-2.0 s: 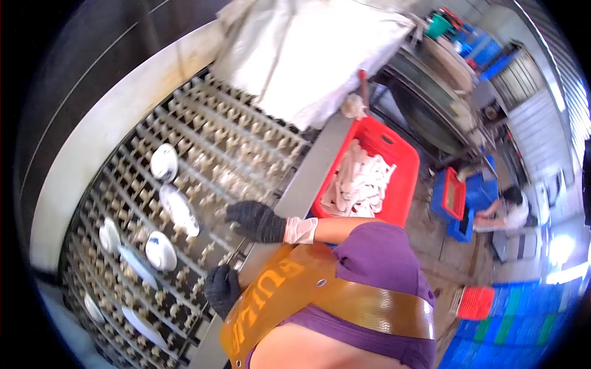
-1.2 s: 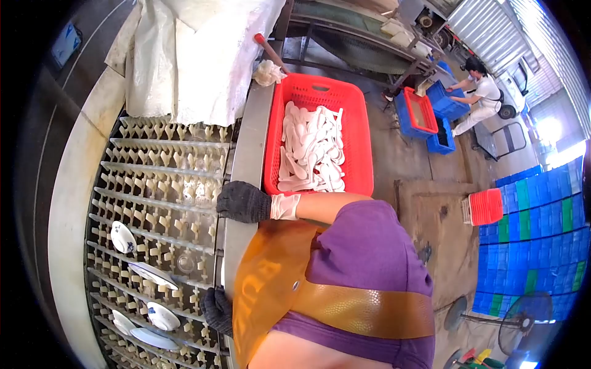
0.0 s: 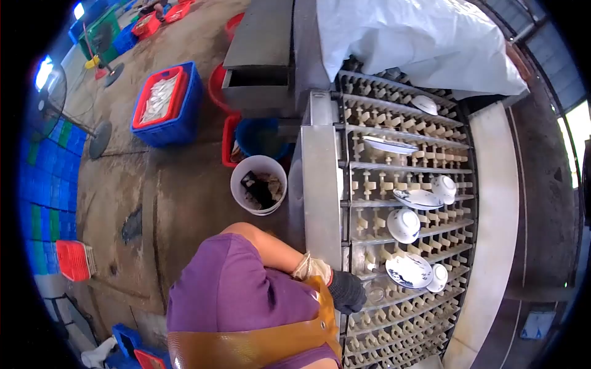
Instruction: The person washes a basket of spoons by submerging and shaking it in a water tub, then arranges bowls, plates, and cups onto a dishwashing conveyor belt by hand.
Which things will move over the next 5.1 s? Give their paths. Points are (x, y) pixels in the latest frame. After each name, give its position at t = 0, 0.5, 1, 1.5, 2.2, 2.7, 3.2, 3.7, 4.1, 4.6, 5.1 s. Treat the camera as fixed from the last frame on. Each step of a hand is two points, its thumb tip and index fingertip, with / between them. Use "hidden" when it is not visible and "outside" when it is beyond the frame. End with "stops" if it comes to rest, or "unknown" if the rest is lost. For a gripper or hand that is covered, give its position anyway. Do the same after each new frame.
clear glass cup: hidden (369, 357) (370, 344) (402, 308) (394, 306) stops
clear glass cup: hidden hidden hidden hidden outside (388, 364) (369, 334) stops
clear glass cup: hidden hidden hidden hidden hidden hidden outside outside (391, 323) (396, 325) (396, 325)
left hand: (349, 312)/(349, 304) (345, 321)/(346, 315) (347, 328)/(352, 324) (343, 333)/(349, 331) (344, 341)/(349, 339) (343, 345)/(348, 342) (339, 349)/(345, 347) (339, 355)/(343, 352) (339, 360)/(344, 357) (337, 354)/(344, 351) (338, 360)/(345, 357)
right hand: (387, 363)/(392, 367) (382, 361)/(383, 359) (363, 340)/(387, 350) (390, 313)/(411, 313) (369, 368)/outside (378, 366)/(394, 367) outside outside (389, 325)/(407, 322) outside outside

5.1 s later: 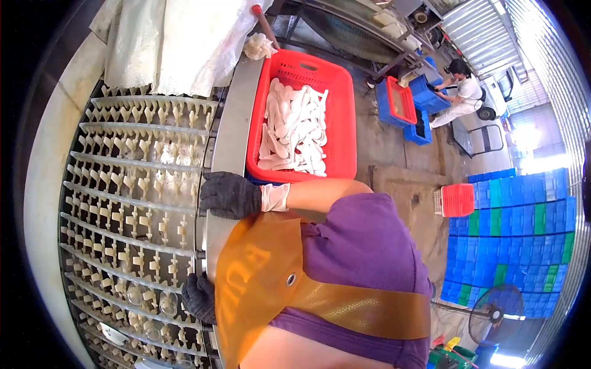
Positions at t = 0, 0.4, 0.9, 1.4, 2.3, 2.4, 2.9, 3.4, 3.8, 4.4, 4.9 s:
left hand: (200, 278)/(190, 276) (200, 272)/(193, 270) (197, 251)/(196, 254) (195, 238)/(193, 239) (197, 213)/(197, 219) (198, 210)/(198, 216) (207, 224)/(206, 231) (209, 241)/(211, 243) (192, 239)/(186, 251) (191, 225)/(191, 231) (192, 219)/(188, 225)
right hand: (215, 212)/(205, 208) (215, 201)/(207, 197) (194, 212)/(185, 209) (191, 207)/(182, 205) (195, 179)/(186, 171) (197, 175)/(188, 166) (223, 148)/(209, 142) (231, 68)/(224, 70) (225, 68)/(227, 68) (229, 61)/(230, 61) (229, 59)/(225, 57)

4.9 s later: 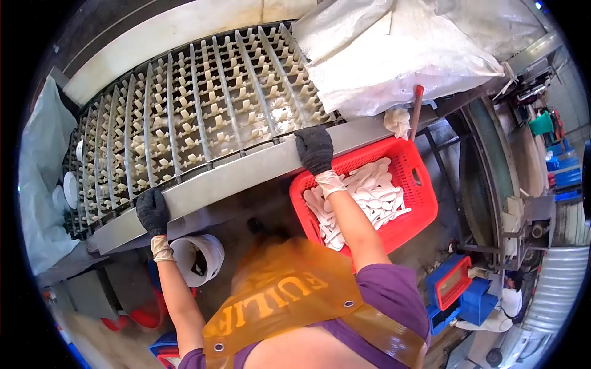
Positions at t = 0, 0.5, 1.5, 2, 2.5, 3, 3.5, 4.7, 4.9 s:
red basket of white spoons: (184, 365) (184, 365) (184, 365) (184, 365) (184, 365) (184, 365) (184, 365) outside outside
left hand: (156, 192)/(154, 191) (160, 190)/(159, 189) (172, 188)/(171, 191) (205, 230)/(200, 215) (288, 339)/(289, 337) (273, 350)/(270, 350) outside outside outside
right hand: (299, 138)/(299, 133) (302, 137)/(302, 132) (310, 136)/(317, 129) (251, 177)/(249, 166) (200, 291)/(192, 290) (215, 282)/(214, 276) (191, 338)/(191, 335) (199, 356)/(198, 353) (211, 349)/(210, 346)

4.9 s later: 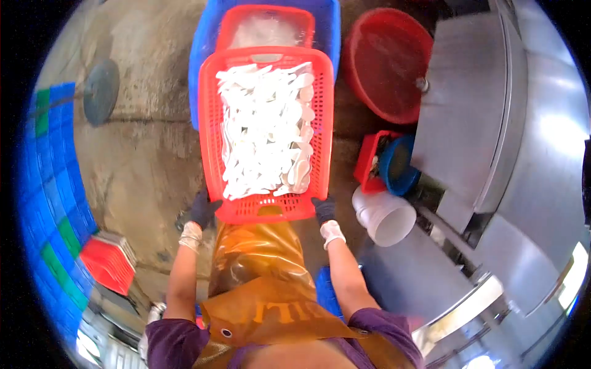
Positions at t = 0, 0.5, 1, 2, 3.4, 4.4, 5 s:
red basket of white spoons: (267, 132) (259, 129) (445, 349) (525, 231) (533, 229) stops
red basket of white spoons with broken handle: (266, 28) (266, 28) (266, 28) (266, 28) (190, 18) (189, 40) (204, 78)
left hand: (213, 191)/(207, 176) (185, 100)/(188, 99) (416, 212)/(435, 206) (554, 217)/(552, 207) (152, 59)/(152, 57) (148, 112)/(149, 104) (151, 64)/(157, 64)
right hand: (311, 193)/(314, 189) (316, 187)/(320, 178) outside (512, 265)/(511, 258) (227, 48)/(236, 45) (231, 94)/(242, 87) (269, 128)/(276, 120)

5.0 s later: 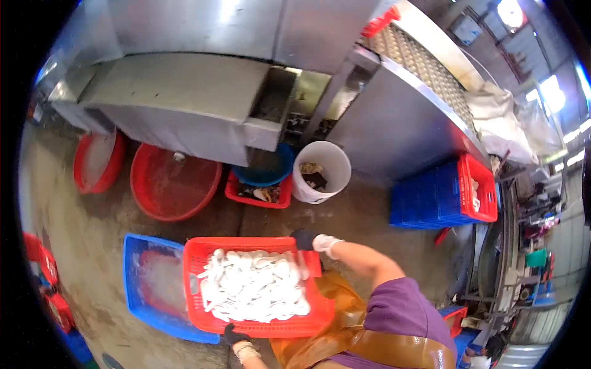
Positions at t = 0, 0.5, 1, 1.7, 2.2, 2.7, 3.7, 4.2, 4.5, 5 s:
red basket of white spoons with broken handle: (253, 286) (464, 157) (428, 61) (403, 35) stops
red basket of white spoons: (162, 282) (162, 282) (162, 282) (162, 282) (162, 282) (190, 288) (185, 298) (195, 319) (213, 317) (220, 306)
left hand: (230, 324)/(230, 320) (424, 133)/(414, 111) (378, 26)/outside (363, 42)/(356, 40) (251, 319)/(247, 318) (234, 327)/(229, 323) (210, 330)/(208, 330) (249, 345)/(243, 345) (277, 339)/(270, 340) (211, 343)/(216, 334)
right hand: (298, 245)/(292, 240) (501, 186)/(498, 177) (458, 113)/(456, 108) (425, 77)/(423, 76) (266, 289)/(260, 288) (233, 261)/(232, 255) (210, 269)/(211, 262) (231, 279)/(233, 272) (262, 278)/(264, 266) (260, 273)/(264, 266)

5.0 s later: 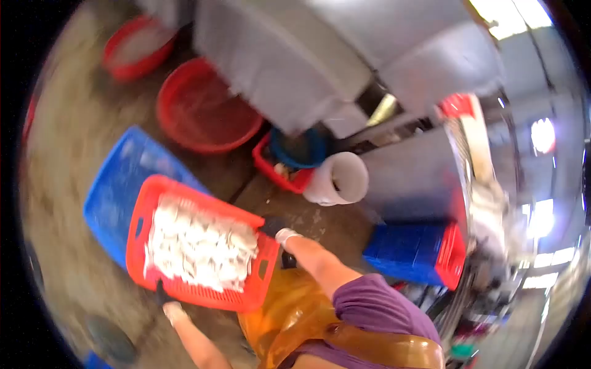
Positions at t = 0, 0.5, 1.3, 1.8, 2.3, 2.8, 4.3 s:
red basket of white spoons: (201, 244) (280, 296) (486, 159) (477, 109) (462, 110) (459, 107) (483, 134)
small blue-patterned white dish: (462, 187) (462, 187) (462, 187) (462, 187) (439, 150) (461, 135) hidden
left hand: (161, 283)/(169, 275) (189, 311)/(193, 300) (499, 132)/(497, 116) (475, 115)/(476, 108) (470, 107)/(472, 106) (473, 111)/(474, 110) (487, 166)/(492, 163)
right hand: (257, 229)/(261, 225) (344, 249)/(345, 242) (481, 211)/(479, 208) (479, 143)/(475, 144) (452, 155)/(450, 157) (464, 130)/(462, 129) (462, 196)/(460, 195)

